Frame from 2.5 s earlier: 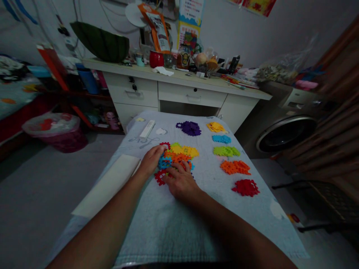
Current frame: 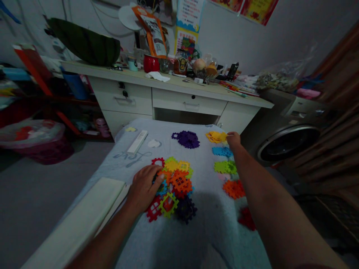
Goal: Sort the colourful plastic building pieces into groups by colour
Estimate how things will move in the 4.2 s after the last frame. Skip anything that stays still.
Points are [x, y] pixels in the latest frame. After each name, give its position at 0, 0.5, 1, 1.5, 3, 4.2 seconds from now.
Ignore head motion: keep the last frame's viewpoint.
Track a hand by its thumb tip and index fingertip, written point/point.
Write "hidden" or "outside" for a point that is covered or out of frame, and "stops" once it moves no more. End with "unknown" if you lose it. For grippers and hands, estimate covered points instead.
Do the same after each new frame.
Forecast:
yellow plastic building piece: [184, 166] [184, 166] [184, 166] [185, 166] [221, 136] hidden

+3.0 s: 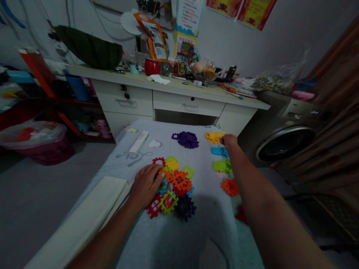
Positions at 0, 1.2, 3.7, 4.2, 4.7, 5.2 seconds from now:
yellow plastic building piece: [173, 164] [173, 164] [210, 136] hidden hidden hidden
lime green open building piece: [188, 172] [188, 172] [188, 172] [188, 172] [189, 169] [191, 152]
right hand: [221, 137]/[224, 134] [182, 164]/[180, 161] [213, 136]/[213, 133] [189, 164]/[186, 163] [193, 169]/[190, 165] [195, 153]/[191, 152]

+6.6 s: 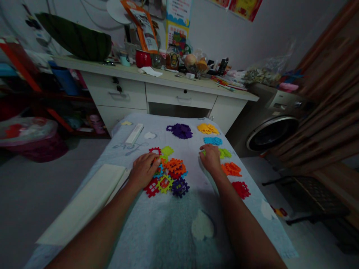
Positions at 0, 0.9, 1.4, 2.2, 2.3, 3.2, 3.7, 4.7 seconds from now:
lime green solid building piece: [167, 151] [168, 152] [171, 150] [222, 148] [223, 150] [222, 151] hidden hidden
orange window building piece: [175, 165] [175, 165] [175, 165] [175, 165] [175, 165] [176, 164] [177, 163] [219, 165]
right hand: [201, 153]/[200, 150] [175, 156]/[172, 153] [178, 152]/[175, 152] [228, 147]/[225, 147] [229, 149]/[226, 149] [183, 163]/[181, 159] [178, 168]/[177, 159] [219, 162]/[219, 160]

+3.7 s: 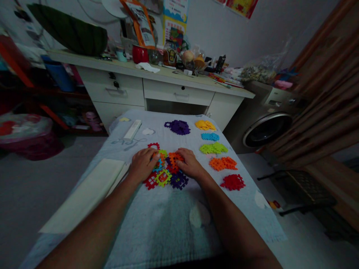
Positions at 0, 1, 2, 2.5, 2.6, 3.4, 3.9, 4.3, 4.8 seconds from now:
orange window building piece: [176, 157] [216, 159] [214, 162] hidden hidden hidden hidden hidden hidden
orange plastic building piece: hidden [178, 156] [178, 156] [178, 158] [179, 158] [214, 154] [210, 163] stops
right hand: [177, 162]/[175, 154] [216, 156]/[215, 154] [189, 162]/[182, 153] [185, 161]/[180, 160] [185, 161]/[181, 161] [220, 153]/[216, 151] [216, 157]/[213, 158] [213, 159]/[211, 158] [180, 164]/[178, 156]

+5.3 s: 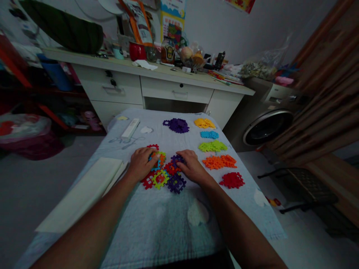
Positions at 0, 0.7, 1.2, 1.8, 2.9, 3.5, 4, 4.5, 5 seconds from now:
purple plastic building piece: [177, 160] [179, 145] [178, 129] [174, 127] [174, 127] [174, 127] hidden hidden hidden
red open-frame building piece: [153, 147] [153, 147] [153, 147] [153, 147] [157, 143] [191, 142] [228, 174] [227, 183] [224, 184]
right hand: [177, 164]/[175, 154] [185, 144]/[183, 143] [183, 130]/[181, 128] [174, 133]/[171, 131] [161, 148]/[157, 145] [197, 143]/[193, 138] [233, 171]/[231, 170] [229, 176]/[227, 176] [183, 161]/[181, 157]

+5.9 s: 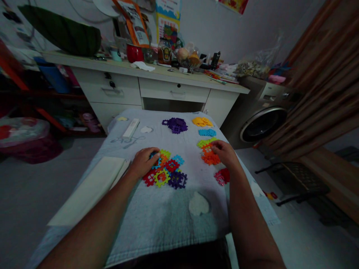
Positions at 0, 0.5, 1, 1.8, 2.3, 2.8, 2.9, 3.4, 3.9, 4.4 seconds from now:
orange arch-window building piece: [208, 149] [224, 155] [224, 156] [226, 156] hidden hidden hidden hidden hidden hidden
light blue plastic building piece: [178, 160] [178, 160] [178, 160] [179, 160] [186, 149] [203, 130] stops
red window building piece: [172, 166] [172, 166] [172, 166] [172, 166] [172, 166] [172, 166] [172, 166] [172, 166] [172, 165] [183, 158]
right hand: [211, 148]/[209, 146] [227, 153]/[226, 152] [227, 152]/[224, 151] [183, 165]/[174, 155] [193, 148]/[190, 146] [207, 131]/[206, 127] [206, 131]/[205, 128] [202, 130]/[201, 129] [175, 169]/[172, 162] [187, 157]/[188, 154]

